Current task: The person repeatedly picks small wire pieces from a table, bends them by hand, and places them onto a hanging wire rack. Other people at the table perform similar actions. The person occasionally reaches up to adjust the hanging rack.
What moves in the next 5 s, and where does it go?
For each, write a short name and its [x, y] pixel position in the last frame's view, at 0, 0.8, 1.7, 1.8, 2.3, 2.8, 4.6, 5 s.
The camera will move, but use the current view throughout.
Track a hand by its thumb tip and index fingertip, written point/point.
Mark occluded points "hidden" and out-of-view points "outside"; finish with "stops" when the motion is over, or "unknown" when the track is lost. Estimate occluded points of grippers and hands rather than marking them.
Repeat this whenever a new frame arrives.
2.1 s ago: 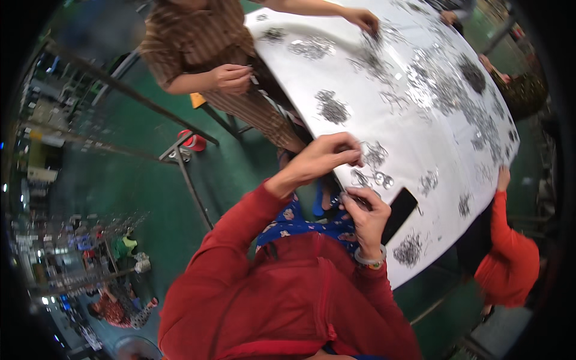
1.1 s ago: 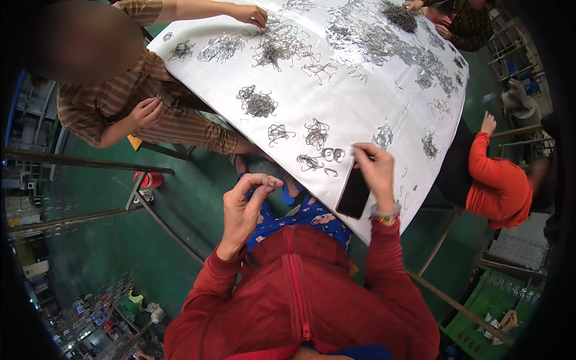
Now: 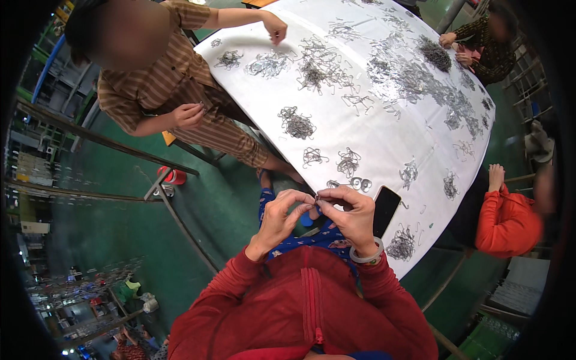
linked chain of wire hooks and metal tabs: [316, 201] [303, 204] [301, 197] [302, 196] [303, 197] [301, 198] [312, 212] [311, 211]
small wire hook: hidden [345, 95] [300, 193] [302, 192] [302, 194] hidden hidden hidden
small wire hook: hidden hidden hidden hidden hidden hidden [327, 84] [341, 113]
left hand: [310, 206]/[309, 200] [344, 102]/[347, 100] [300, 192]/[297, 189] [299, 194]/[297, 191] [300, 200]/[299, 196] [294, 196]/[296, 194] [333, 97]/[328, 95] [337, 117]/[336, 115]
right hand: [322, 203]/[320, 193] [305, 210]/[305, 201] [304, 204]/[304, 195] [305, 201]/[306, 192] [308, 202]/[306, 192] [388, 168]/[385, 163] [316, 216]/[315, 208] [315, 217]/[313, 208]

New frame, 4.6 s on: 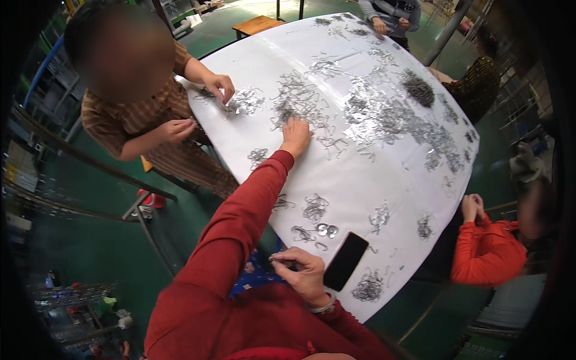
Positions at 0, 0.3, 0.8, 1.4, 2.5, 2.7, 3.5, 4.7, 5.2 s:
linked chain of wire hooks and metal tabs: [271, 258] [269, 257] [277, 247] [262, 240] [252, 251] [255, 252] [260, 253] [263, 249] [262, 260]
small wire hook: [301, 121] [311, 154] [276, 244] hidden hidden hidden hidden hidden hidden
left hand: [307, 134]/[302, 133] [308, 158]/[307, 156] [274, 247]/[269, 243] [260, 240]/[255, 237] [247, 249]/[246, 249] [248, 250]/[245, 249] [258, 252]/[256, 252] [246, 242]/[243, 228] [321, 133]/[321, 132]
right hand: [274, 262]/[273, 254] [273, 262]/[272, 255] [280, 249]/[279, 242] [325, 124]/[324, 121] [309, 225]/[311, 219] [348, 213]/[349, 204] [340, 229]/[339, 220] [264, 253]/[262, 244] [266, 265]/[263, 255]

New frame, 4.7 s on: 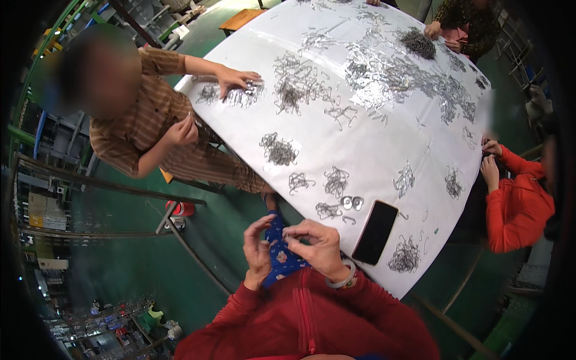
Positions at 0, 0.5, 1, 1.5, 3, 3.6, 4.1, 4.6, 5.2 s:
linked chain of wire hooks and metal tabs: [285, 235] [286, 247] [279, 246] [278, 234] [297, 231] [297, 236] [289, 243] [298, 236] [292, 235]
small wire hook: hidden [328, 103] [312, 124] [278, 231] hidden hidden hidden hidden hidden
small wire hook: hidden hidden hidden hidden hidden hidden [324, 119] [297, 234] [289, 231]
left hand: [269, 232]/[264, 217] [329, 109]/[328, 108] [309, 127]/[309, 124] [274, 239]/[274, 236] [289, 236]/[289, 234] [305, 143]/[308, 144] [321, 127]/[322, 124] [293, 240]/[292, 234] [290, 236]/[288, 231]
right hand: [288, 239]/[284, 230] [291, 251]/[286, 242] [287, 253]/[281, 244] [287, 240]/[282, 231] [302, 234]/[297, 224] [300, 243]/[297, 234] [297, 249]/[292, 240] [300, 240]/[297, 233] [300, 242]/[294, 234]

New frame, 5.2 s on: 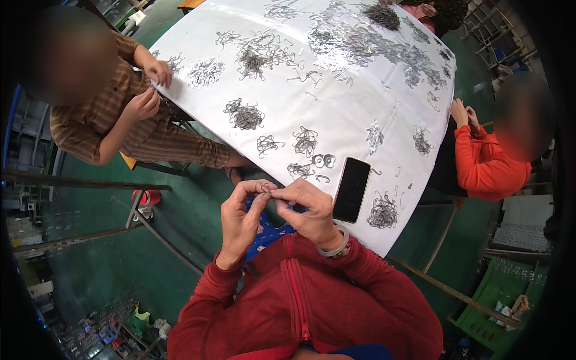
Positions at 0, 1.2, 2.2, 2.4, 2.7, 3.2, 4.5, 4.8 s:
linked chain of wire hooks and metal tabs: [270, 193] [289, 192] [288, 202] [288, 202] [285, 192] [272, 174] hidden hidden
small wire hook: hidden hidden [313, 84] [310, 86] [281, 117] [269, 168] [259, 210] [252, 209]
left hand: [268, 195]/[265, 190] [283, 193]/[283, 186] [311, 95]/[312, 93] [308, 101]/[308, 97] [283, 128]/[281, 125] [269, 190]/[258, 184] [266, 219]/[262, 215] [258, 217]/[254, 213]
right hand: [279, 200]/[272, 191] [300, 173]/[298, 166] [289, 202]/[287, 195] [292, 201]/[289, 196] [289, 189]/[285, 179] [280, 172]/[276, 159] [365, 106]/[364, 105] [367, 103]/[366, 100]

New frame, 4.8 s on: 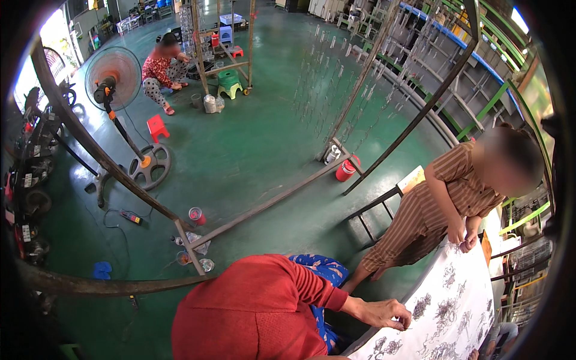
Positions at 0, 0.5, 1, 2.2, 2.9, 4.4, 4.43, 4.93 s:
linked chain of wire hooks and metal tabs: hidden [383, 333] [376, 333] [373, 330] [393, 338] [510, 242] [508, 232] [446, 147]
small wire hook: hidden hidden hidden [431, 331] [402, 337] hidden hidden hidden
left hand: [401, 330]/[402, 327] [378, 330]/[382, 328] [368, 328]/[376, 327] [429, 330]/[428, 328] [399, 337]/[400, 335] [531, 231]/[530, 224] [531, 220]/[529, 212] [478, 116]/[475, 107]
right hand: outside [388, 337]/[394, 335] [379, 337]/[385, 335] [372, 333]/[378, 330] [391, 339]/[397, 338] outside outside [435, 348]/[435, 343]

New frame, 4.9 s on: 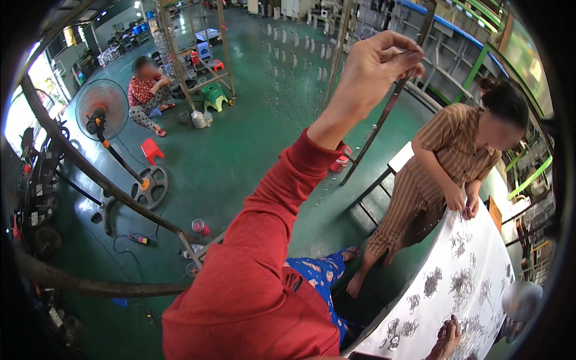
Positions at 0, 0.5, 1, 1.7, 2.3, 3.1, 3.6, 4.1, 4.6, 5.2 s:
linked chain of wire hooks and metal tabs: [396, 99] [293, 17] hidden hidden hidden hidden hidden hidden hidden hidden
flat silver metal tab: hidden hidden hidden hidden hidden [365, 346] outside [390, 348] [396, 345] [379, 311]
small wire hook: hidden hidden hidden hidden hidden hidden [448, 308] [414, 342] [401, 344] [379, 314]
left hand: [419, 57]/[417, 51] outside outside outside outside [436, 305]/[439, 306] [438, 311]/[441, 310] [414, 341]/[413, 339] [401, 341]/[401, 341] [380, 309]/[382, 309]
right hand: [453, 324]/[453, 318] [467, 294]/[471, 287] [477, 280]/[480, 271] [482, 306]/[486, 297] [477, 317]/[484, 309] [367, 349]/[372, 347] outside [391, 353]/[395, 352] [389, 348]/[399, 346] outside

